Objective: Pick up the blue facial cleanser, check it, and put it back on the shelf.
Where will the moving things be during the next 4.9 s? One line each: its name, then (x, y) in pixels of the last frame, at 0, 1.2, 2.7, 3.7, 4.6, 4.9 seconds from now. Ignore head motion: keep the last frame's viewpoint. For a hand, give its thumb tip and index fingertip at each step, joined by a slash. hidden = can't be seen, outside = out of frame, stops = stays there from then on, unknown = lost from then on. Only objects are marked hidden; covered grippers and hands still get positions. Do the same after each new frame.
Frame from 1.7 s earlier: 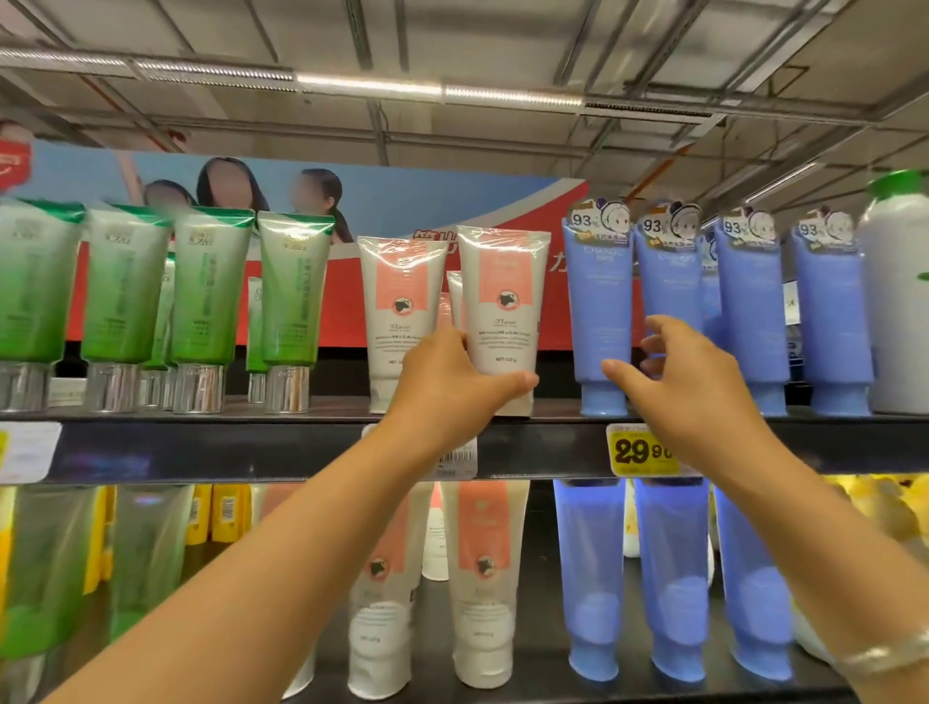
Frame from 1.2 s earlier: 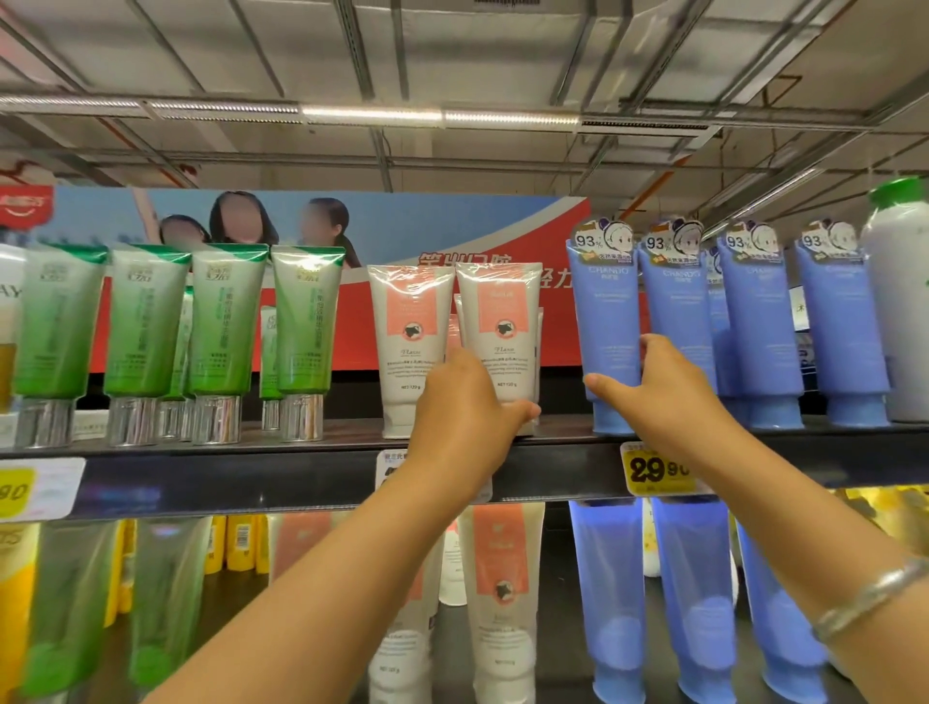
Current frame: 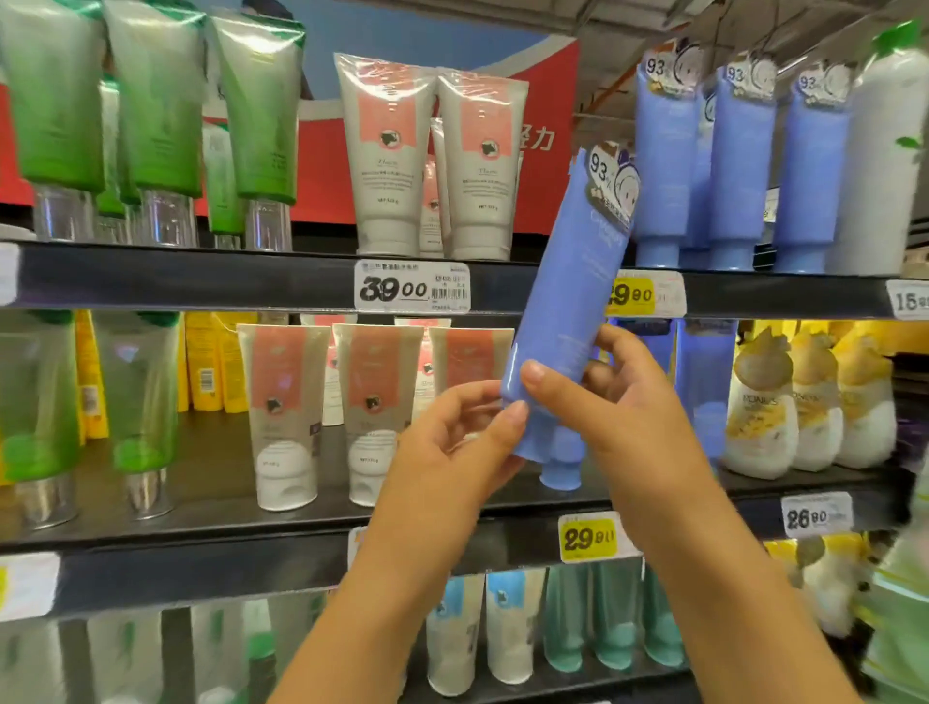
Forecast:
blue facial cleanser tube: (572, 302) (541, 670) outside outside outside outside
left hand: (525, 412)/(530, 388) outside outside outside outside outside
right hand: (519, 373)/(545, 330) outside/(554, 656) outside/(780, 670) outside outside outside

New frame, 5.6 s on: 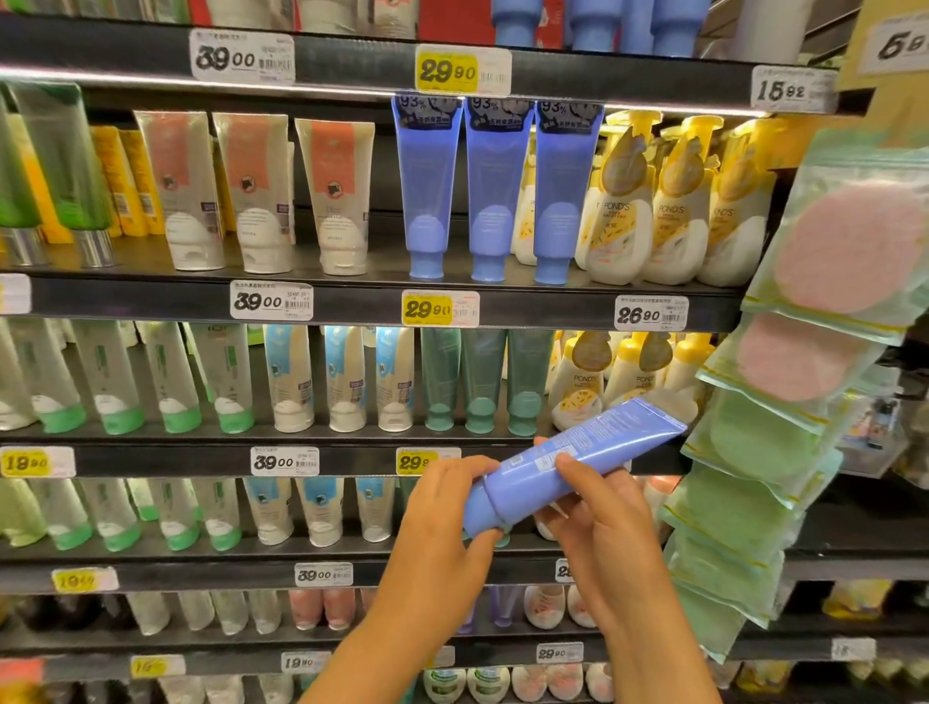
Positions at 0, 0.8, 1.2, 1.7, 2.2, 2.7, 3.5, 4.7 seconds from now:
blue facial cleanser tube: (581, 457) (440, 304) (426, 96) outside outside outside outside (434, 21)
blue facial cleanser tube: (515, 23) (515, 23) (515, 23) (515, 23) (515, 23) outside outside (444, 261)
left hand: (496, 522)/(512, 472) (405, 409)/(398, 370) (409, 196)/(405, 166) outside outside (470, 6)/outside outside (407, 333)/(420, 327)
right hand: (552, 457)/(551, 437) (425, 320)/(436, 288) (408, 111)/(419, 83) outside outside outside outside (435, 289)/(442, 269)

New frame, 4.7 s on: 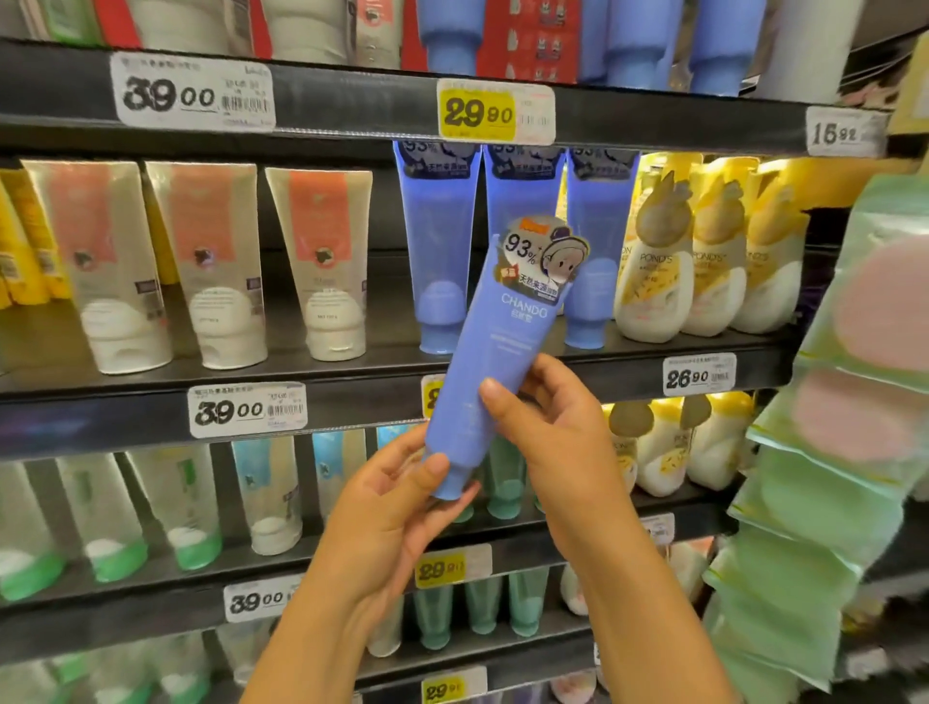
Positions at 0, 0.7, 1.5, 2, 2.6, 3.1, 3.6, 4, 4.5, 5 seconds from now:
blue facial cleanser tube: (499, 356) (500, 408) (541, 446) (513, 462) (510, 472) (492, 452) (524, 503) (517, 492) (522, 477) (600, 399)
left hand: (454, 451)/(454, 426) (448, 502)/(441, 453) (463, 543)/(485, 502) (454, 564)/(489, 539) (445, 544)/(496, 533) (455, 555)/(459, 512) (450, 560)/(449, 507) (502, 609)/(483, 540) (477, 622)/(515, 548) (582, 534)/(585, 476)
right hand: (481, 385)/(483, 355) (466, 415)/(483, 383) (523, 472)/(523, 438) (515, 488)/(511, 439) (514, 481)/(504, 445) (510, 470)/(497, 427) (528, 506)/(515, 468) (550, 507)/(542, 469) (553, 459)/(549, 440) (618, 378)/(590, 366)

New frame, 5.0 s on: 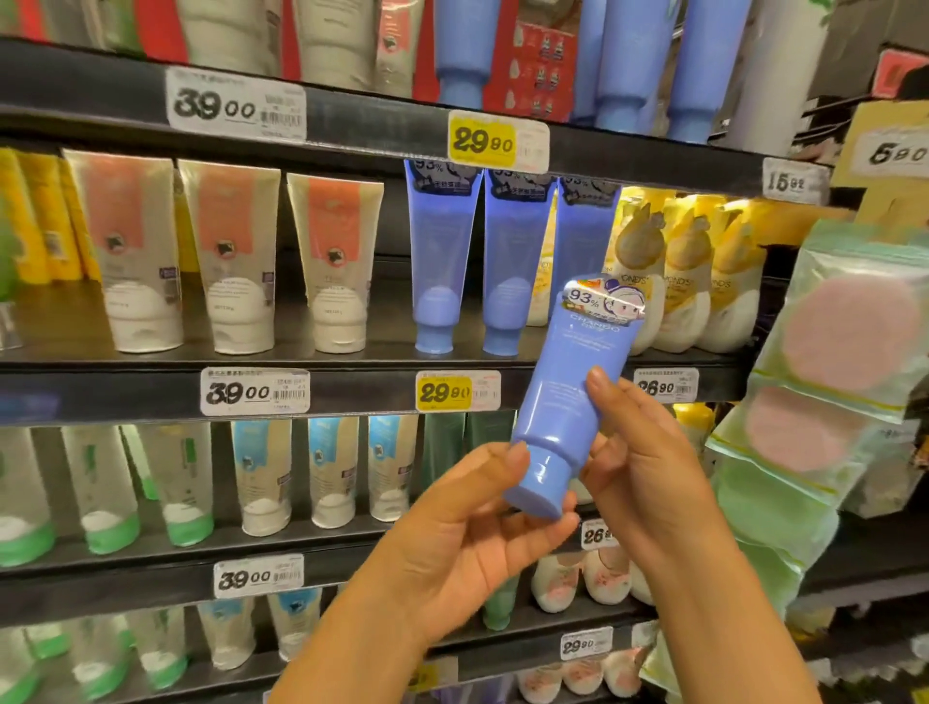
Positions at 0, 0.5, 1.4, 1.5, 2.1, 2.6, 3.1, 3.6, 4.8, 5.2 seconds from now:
blue facial cleanser tube: (575, 389) (632, 232) outside outside outside outside outside outside hidden hidden
blue facial cleanser tube: (633, 61) (633, 61) (633, 61) (633, 61) (633, 61) (636, 22) (641, 15) outside (549, 384) (532, 434)
left hand: (554, 493)/(559, 458) (588, 374)/(575, 326) (657, 47)/outside (639, 25)/outside (594, 67)/(550, 67) (592, 69)/(543, 42) (575, 68)/(529, 46) (633, 44)/(610, 14) (533, 456)/(531, 448) (505, 508)/(513, 493)
right hand: (591, 376)/(568, 366) (609, 271)/(588, 233) outside outside (630, 56)/(669, 25) (599, 63)/(630, 39) (605, 55)/(630, 27) (661, 9)/outside (562, 386)/(553, 369) (542, 437)/(541, 416)

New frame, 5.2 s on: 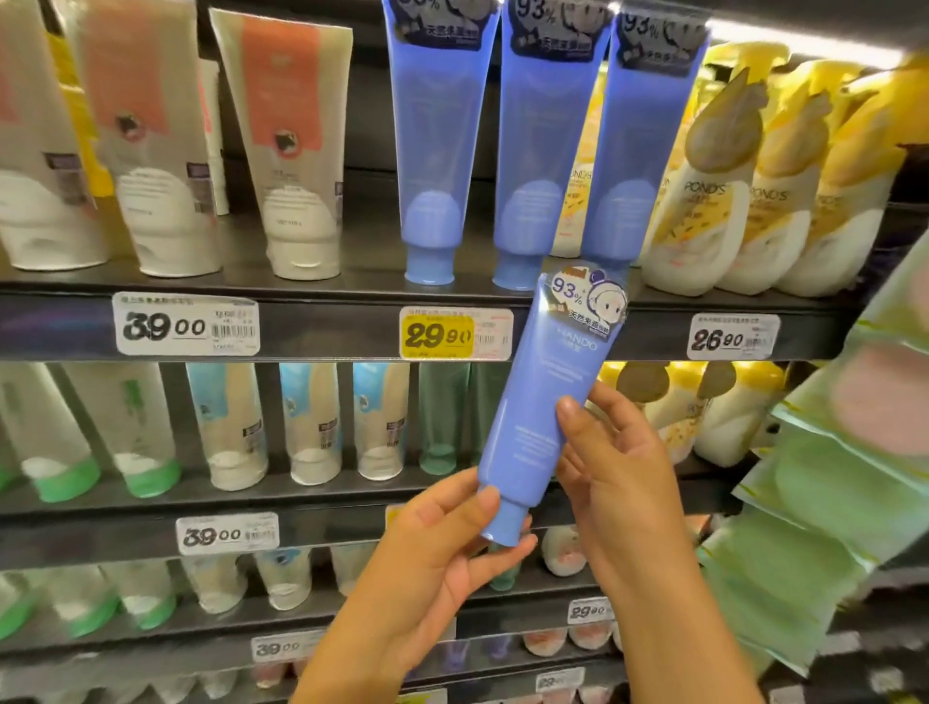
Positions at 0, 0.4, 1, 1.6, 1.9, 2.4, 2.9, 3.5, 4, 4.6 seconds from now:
blue facial cleanser tube: (549, 399) (483, 429) (373, 452) (404, 442) (406, 459) (412, 470) (407, 471) (441, 483) (457, 511) (441, 509)
left hand: (506, 494)/(519, 471) (460, 537)/(478, 486) (417, 541)/(412, 480) (389, 554)/(409, 497) (392, 559)/(418, 506) (389, 566)/(442, 559) (387, 539)/(430, 525) (437, 563)/(427, 498) (426, 551)/(426, 494) (442, 619)/(475, 551)
right hand: (561, 405)/(562, 376) (514, 440)/(517, 394) (436, 440)/(448, 390) (462, 453)/(455, 419) (468, 473)/(466, 431) (487, 475)/(493, 425) (472, 461)/(478, 420) (504, 473)/(492, 439) (519, 490)/(518, 448) (519, 488)/(528, 430)

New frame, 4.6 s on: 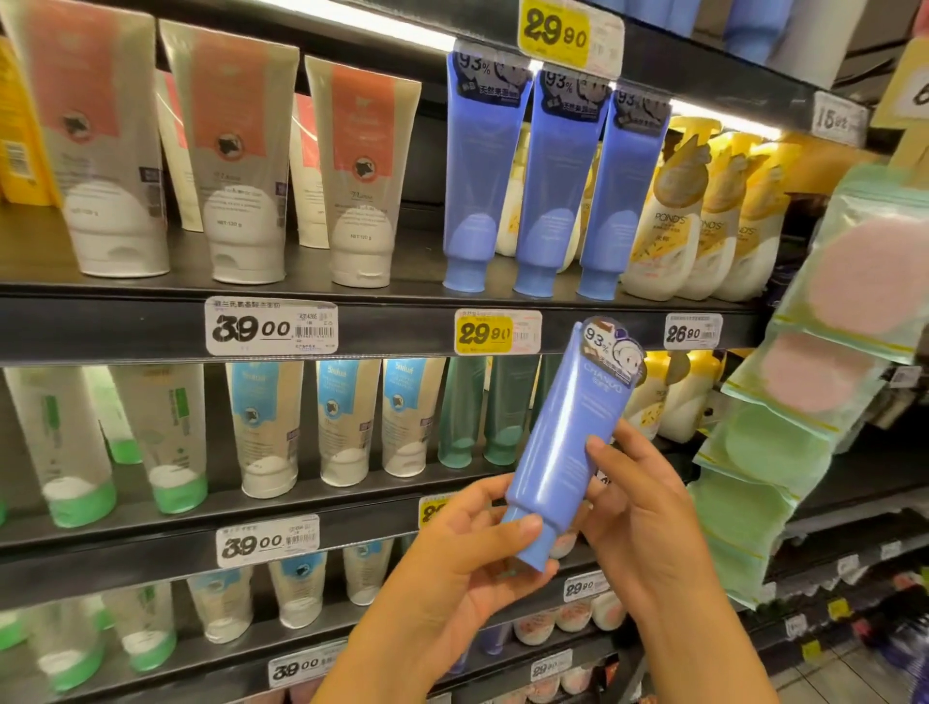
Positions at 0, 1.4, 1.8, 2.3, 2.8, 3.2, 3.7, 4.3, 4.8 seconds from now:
blue facial cleanser tube: (573, 440) (792, 218) (881, 7) outside outside outside outside outside outside
blue facial cleanser tube: (756, 32) (756, 32) (756, 32) (756, 32) (756, 32) outside outside outside (812, 121)
left hand: (553, 542)/(553, 497) (775, 344)/(750, 283) (834, 155)/(824, 79) outside (729, 1)/outside (718, 6)/outside outside (787, 63)/(805, 11) (736, 238)/(694, 224)
right hand: (582, 443)/(570, 403) (753, 265)/(768, 223) (885, 52)/(861, 12) outside outside outside outside outside (751, 182)/(719, 163)

